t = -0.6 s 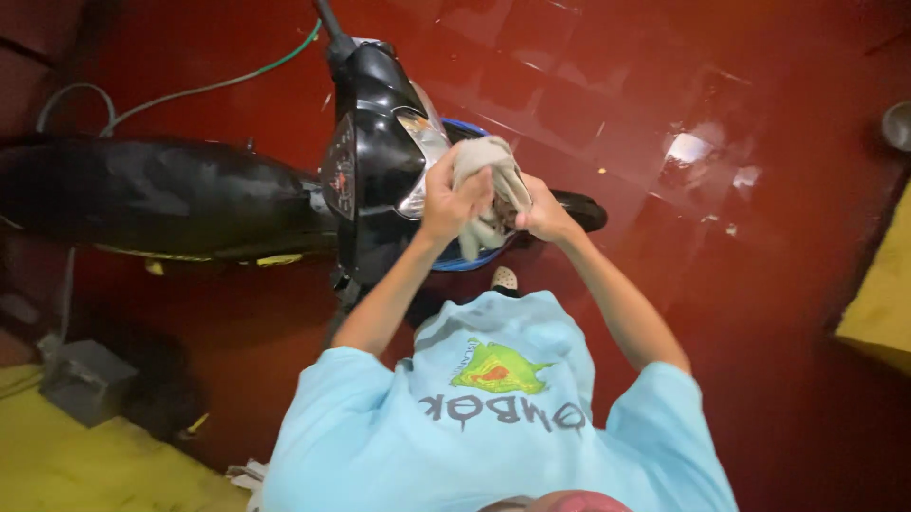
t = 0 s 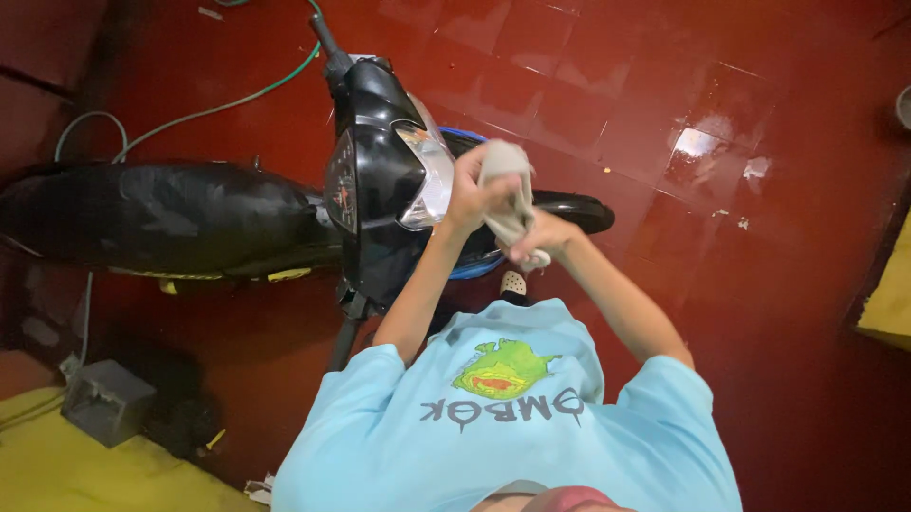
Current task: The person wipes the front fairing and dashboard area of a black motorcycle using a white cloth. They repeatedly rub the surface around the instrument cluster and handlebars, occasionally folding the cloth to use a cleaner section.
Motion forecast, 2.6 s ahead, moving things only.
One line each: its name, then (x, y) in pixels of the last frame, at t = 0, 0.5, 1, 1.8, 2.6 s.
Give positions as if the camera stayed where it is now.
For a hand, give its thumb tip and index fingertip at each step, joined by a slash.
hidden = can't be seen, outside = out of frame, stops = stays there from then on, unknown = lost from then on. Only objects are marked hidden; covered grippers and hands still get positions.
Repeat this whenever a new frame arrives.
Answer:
white cloth: (508, 199) (494, 228) (526, 300) (540, 341) (551, 230)
left hand: (521, 186)/(516, 165) (416, 176)/(469, 202) (496, 238)/(510, 262) (477, 326)/(477, 316) (547, 160)/(532, 172)
right hand: (509, 259)/(498, 241) (511, 228)/(513, 225) (520, 302)/(498, 304) (547, 317)/(571, 317) (588, 197)/(517, 237)

